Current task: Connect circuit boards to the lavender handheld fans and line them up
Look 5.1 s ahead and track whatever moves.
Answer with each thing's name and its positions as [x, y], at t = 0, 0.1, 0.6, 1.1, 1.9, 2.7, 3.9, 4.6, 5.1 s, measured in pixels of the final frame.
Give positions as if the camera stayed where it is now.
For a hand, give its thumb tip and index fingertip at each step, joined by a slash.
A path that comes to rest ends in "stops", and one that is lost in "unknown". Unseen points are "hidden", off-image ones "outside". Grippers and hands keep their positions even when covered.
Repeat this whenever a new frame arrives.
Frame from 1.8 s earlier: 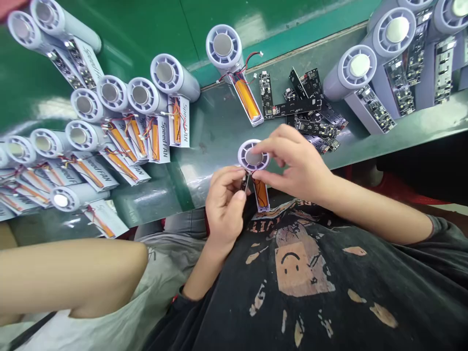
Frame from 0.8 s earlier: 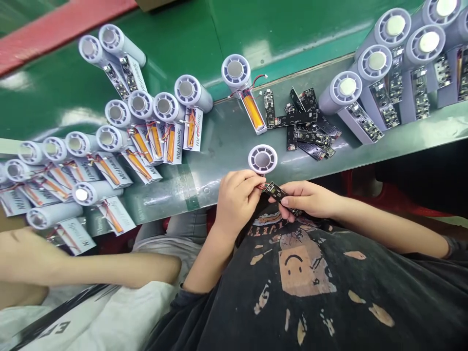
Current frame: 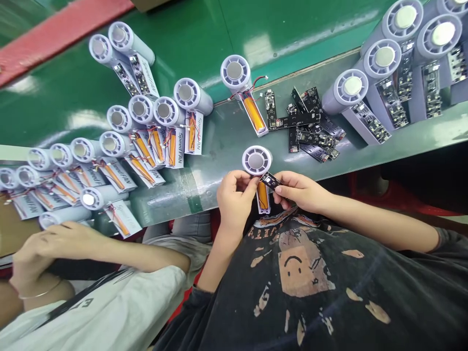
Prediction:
black circuit board: [273, 183] [273, 183] [278, 182] [277, 181] [276, 180] [284, 178] [271, 178] [270, 178] [277, 177]
left hand: [255, 178]/[251, 181] [255, 180]/[255, 183] [263, 188]/[263, 180] [256, 176]/[256, 179] [259, 184]/[262, 179] [264, 184]/[264, 162] [263, 182]/[265, 169] [260, 181]/[264, 167] [263, 180]/[265, 171]
right hand: [271, 191]/[272, 190] [272, 190]/[273, 189] [273, 183]/[277, 190] [272, 183]/[276, 189] [272, 182]/[277, 187] [289, 180]/[279, 169] [278, 176]/[270, 173] [269, 178]/[261, 172] [279, 179]/[269, 164]

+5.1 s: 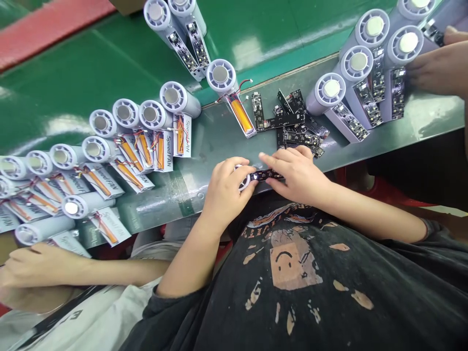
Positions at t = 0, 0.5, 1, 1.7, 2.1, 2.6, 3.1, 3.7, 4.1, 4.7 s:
lavender handheld fan: [250, 176] [255, 176] [251, 179] [250, 180] [252, 180] [254, 178] [262, 177] [259, 175] [464, 77] [443, 74]
black circuit board: [266, 175] [271, 177] [265, 176] [265, 178] [265, 178] [277, 176] [278, 178] [282, 175] [465, 102] [451, 98]
lavender handheld fan: [230, 95] [230, 95] [230, 95] [230, 95] [230, 95] [230, 95] [230, 95] [230, 95] [234, 98] [242, 167]
left hand: [253, 179]/[255, 171] [255, 180]/[257, 173] [249, 183]/[252, 166] [249, 189]/[247, 160] [250, 185]/[251, 157] [258, 184]/[261, 170] [259, 180]/[267, 178] [256, 185]/[258, 158] [235, 125]/[252, 112] [262, 172]/[270, 165]
right hand: [269, 177]/[258, 163] [280, 179]/[276, 176] [265, 184]/[258, 168] [263, 178]/[258, 176] [261, 178]/[259, 178] [290, 179]/[280, 164] [288, 180]/[284, 177] [286, 180]/[290, 171] [431, 113]/[444, 111] [313, 149]/[305, 136]

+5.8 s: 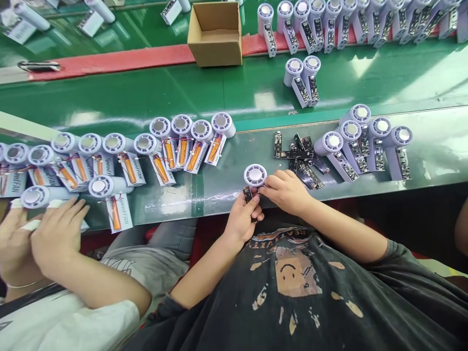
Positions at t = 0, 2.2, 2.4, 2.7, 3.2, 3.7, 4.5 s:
left hand: [263, 196]/[256, 192] [242, 198]/[248, 190] [243, 199]/[248, 189] [244, 202]/[247, 188] [247, 206]/[251, 191] [250, 199]/[247, 185] [248, 192]/[247, 200]
right hand: [260, 191]/[263, 193] [249, 185]/[251, 195] [247, 186]/[250, 195] [260, 189]/[261, 178] [268, 179]/[264, 177] [261, 183]/[248, 184] [251, 196]/[251, 197]

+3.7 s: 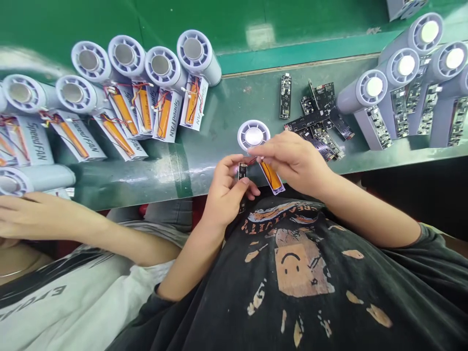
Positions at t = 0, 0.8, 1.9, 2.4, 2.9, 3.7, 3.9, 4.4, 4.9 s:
left hand: [249, 177]/[245, 158] [246, 169]/[245, 178] [254, 176]/[248, 164] [246, 174]/[237, 159] [253, 180]/[257, 175] [252, 179]/[242, 163] [252, 179]/[248, 166] [253, 176]/[254, 165] [252, 175]/[251, 164]
right hand: [264, 157]/[246, 158] [250, 174]/[251, 175] [253, 163]/[254, 171] [280, 164]/[273, 157] [269, 175]/[264, 178] [265, 169]/[258, 173] [262, 160]/[256, 165] [258, 165]/[259, 172] [260, 163]/[255, 169]

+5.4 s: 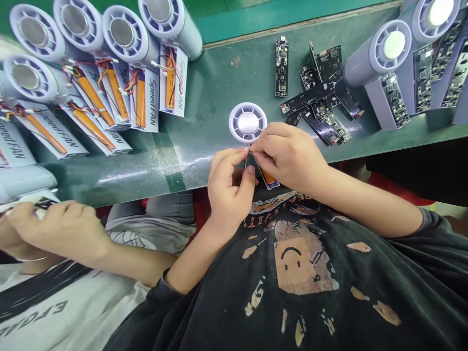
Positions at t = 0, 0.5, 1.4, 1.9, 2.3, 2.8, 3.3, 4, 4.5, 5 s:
black circuit board: [247, 161] [244, 159] [245, 160] [246, 160] [235, 166] [277, 170] [279, 164] [280, 153] [271, 155] [269, 147]
left hand: [252, 167]/[251, 153] [246, 164]/[246, 150] [247, 159]/[250, 152] [247, 159]/[250, 151] [239, 168]/[245, 144] [246, 200]/[254, 154] [262, 161]/[268, 158] [251, 146]/[258, 148] [254, 152]/[255, 145] [245, 138]/[246, 142]
right hand: [254, 149]/[253, 158] [263, 150]/[245, 151] [256, 151]/[256, 157] [258, 151]/[255, 156] [277, 130]/[277, 138] [275, 184]/[276, 180] [279, 177]/[285, 179] [276, 157]/[280, 163] [264, 159]/[273, 169] [264, 149]/[268, 159]

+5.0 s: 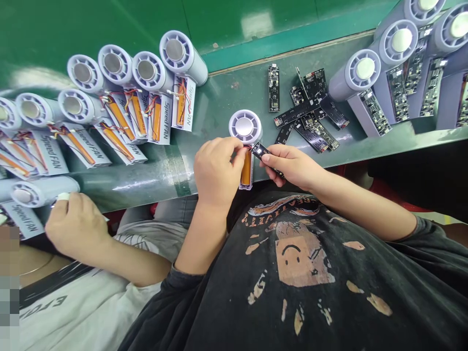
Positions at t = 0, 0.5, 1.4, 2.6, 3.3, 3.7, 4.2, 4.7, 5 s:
black circuit board: [264, 155] [262, 155] [270, 152] [269, 152] [273, 146] [269, 146] [279, 144] [270, 146] [269, 146]
left hand: [243, 148]/[244, 152] [240, 163]/[247, 151] [245, 155]/[253, 145] [247, 158]/[257, 148] [250, 152]/[249, 125] [253, 152]/[248, 123] [253, 153]/[246, 123] [255, 152]/[246, 121] [256, 151]/[246, 120]
right hand: [260, 157]/[263, 166] [259, 159]/[263, 167] [265, 152]/[271, 163] [264, 151]/[268, 162] [273, 151]/[265, 143] [270, 151]/[263, 142] [276, 149]/[265, 134] [271, 150]/[266, 150] [269, 148]/[265, 149]

